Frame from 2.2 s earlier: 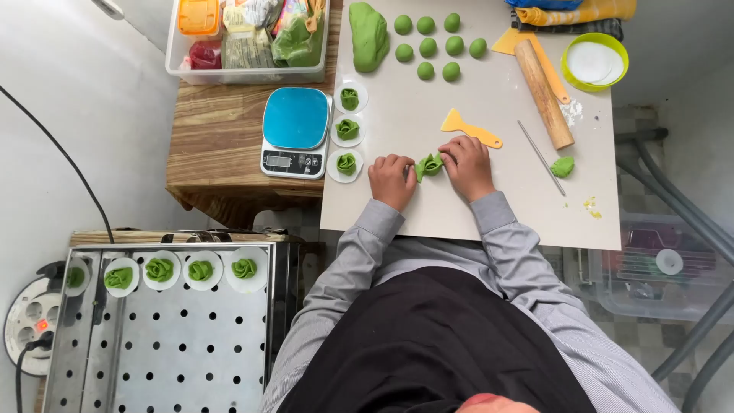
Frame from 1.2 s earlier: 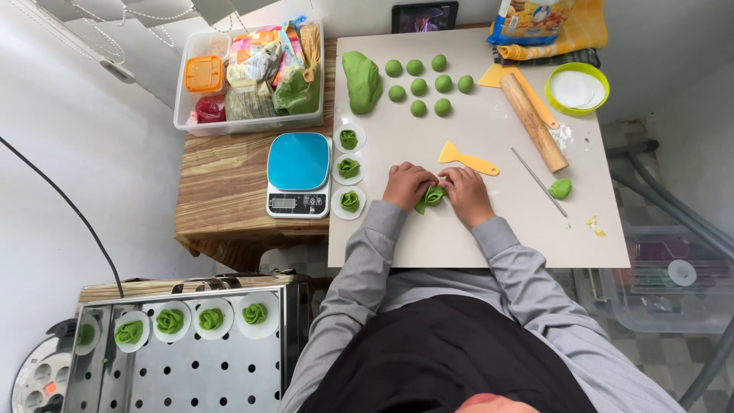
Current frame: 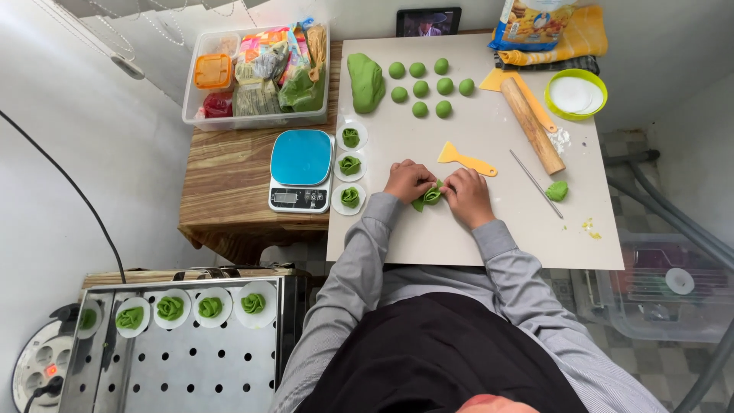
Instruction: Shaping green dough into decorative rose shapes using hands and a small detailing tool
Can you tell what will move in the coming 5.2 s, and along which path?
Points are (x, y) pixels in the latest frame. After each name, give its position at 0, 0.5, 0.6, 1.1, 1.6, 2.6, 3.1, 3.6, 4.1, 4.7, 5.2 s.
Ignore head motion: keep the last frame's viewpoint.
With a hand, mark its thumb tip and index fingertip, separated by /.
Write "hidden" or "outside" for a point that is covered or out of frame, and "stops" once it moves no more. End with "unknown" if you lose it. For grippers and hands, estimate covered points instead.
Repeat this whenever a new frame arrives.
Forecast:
left hand: (434, 184)/(434, 182) (436, 183)/(434, 181) (437, 183)/(435, 181) (436, 186)/(433, 183) (435, 185)/(434, 181) (433, 186)/(432, 185) (428, 184)/(428, 183) (425, 187)/(428, 183) (422, 193)/(426, 187) stops

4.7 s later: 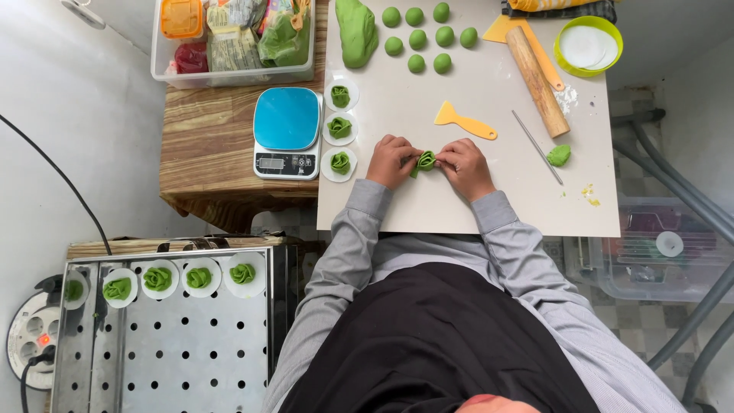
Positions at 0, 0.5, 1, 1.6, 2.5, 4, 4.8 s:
left hand: (416, 158)/(419, 154) (415, 160)/(418, 156) (413, 159)/(415, 155) (414, 175)/(411, 168) (416, 191)/(412, 159) (414, 188)/(412, 170) (419, 197)/(415, 174)

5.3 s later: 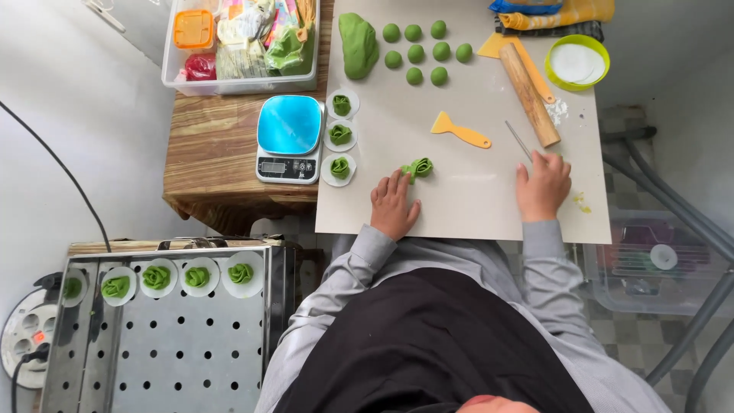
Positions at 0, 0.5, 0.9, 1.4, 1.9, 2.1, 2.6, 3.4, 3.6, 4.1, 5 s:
thin metal stick: (528, 155) (529, 156) (506, 161) (443, 178) (438, 186) (438, 186) (438, 186) (436, 188) (435, 189) (428, 188) (430, 198)
left hand: (416, 203)/(408, 175) (395, 184)/(388, 168) (388, 165)/(387, 168) (387, 173)/(388, 169) (388, 172)/(389, 170) (389, 173)/(389, 170) (389, 174)/(390, 172) (389, 173)/(390, 171) (389, 173)/(390, 171) (399, 182)/(398, 162) (407, 188)/(408, 163)
right hand: (521, 170)/(533, 157) (517, 171)/(533, 158) (514, 164)/(519, 166) (432, 176)/(440, 175) (428, 182)/(434, 184) (427, 182)/(433, 185) (428, 182)/(432, 185) (426, 185)/(429, 188) (425, 187)/(428, 189) (418, 186)/(422, 186) (430, 200)/(430, 192)

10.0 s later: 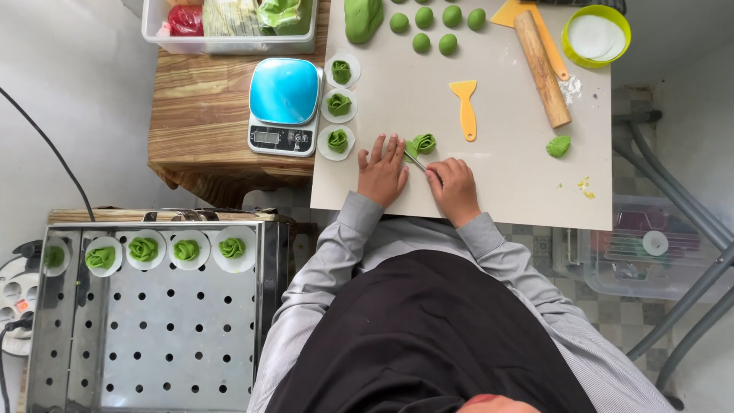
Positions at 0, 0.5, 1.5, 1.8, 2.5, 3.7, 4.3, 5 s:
thin metal stick: (431, 176) (437, 175) (433, 157) stops
left hand: (406, 168)/(402, 141) (414, 161)/(411, 131) (417, 161)/(410, 152) (418, 163)/(411, 144) (417, 162)/(412, 146) (413, 161)/(410, 153) (412, 159)/(408, 157) (415, 162)/(411, 162)

